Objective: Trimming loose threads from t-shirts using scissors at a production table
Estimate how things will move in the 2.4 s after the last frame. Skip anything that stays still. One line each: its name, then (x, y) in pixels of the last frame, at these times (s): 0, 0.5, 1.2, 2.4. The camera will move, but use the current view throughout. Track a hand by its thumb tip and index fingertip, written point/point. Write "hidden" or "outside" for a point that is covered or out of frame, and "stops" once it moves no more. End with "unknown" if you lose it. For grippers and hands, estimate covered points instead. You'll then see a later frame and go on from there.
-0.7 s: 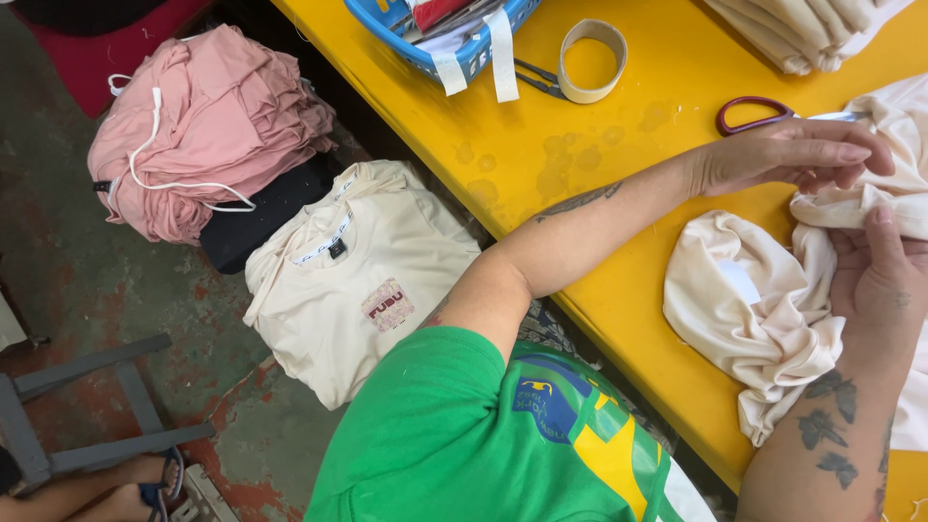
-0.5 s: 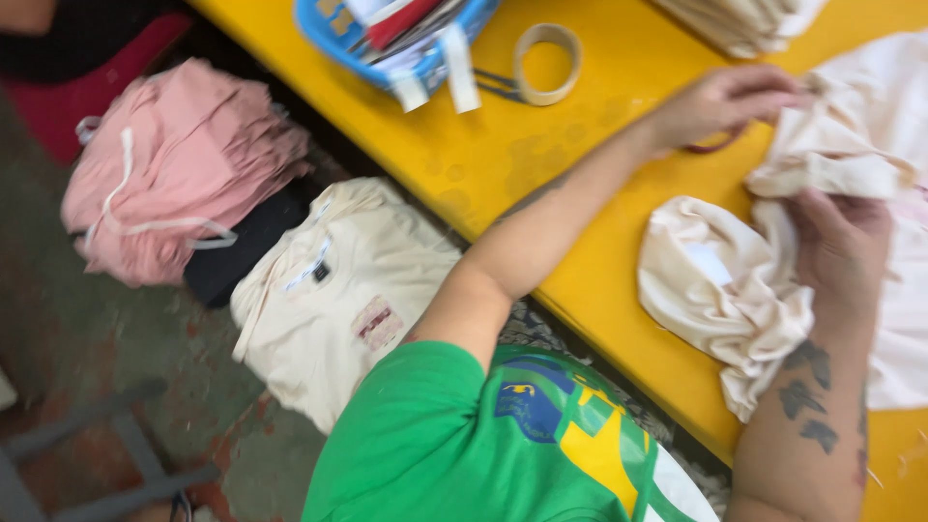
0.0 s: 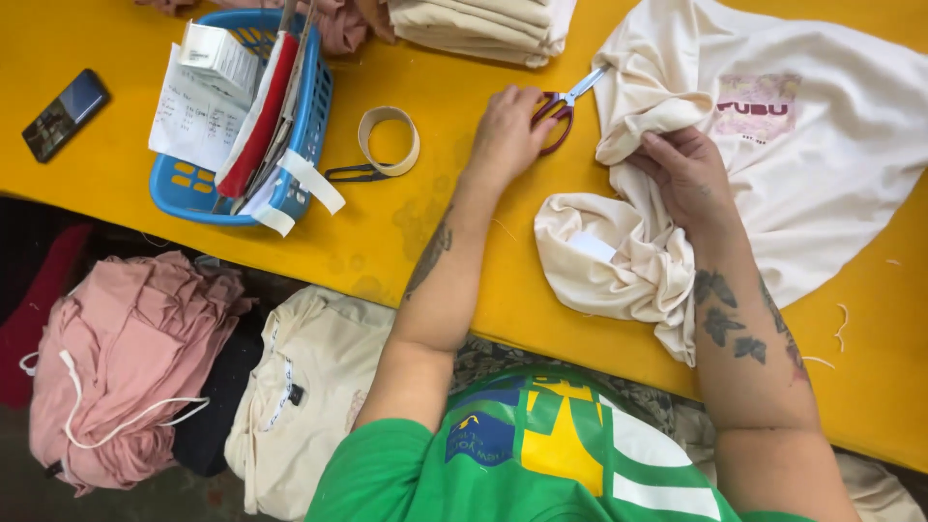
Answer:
red-handled scissors: (564, 101) (568, 106) (599, 135) (601, 138)
left hand: (553, 121)/(541, 101) (562, 136)/(550, 127) (564, 162)/(585, 125) (578, 162)/(587, 134)
right hand: (644, 137)/(639, 125) (652, 127)/(663, 97) (652, 123)/(657, 101) (649, 118)/(670, 93)

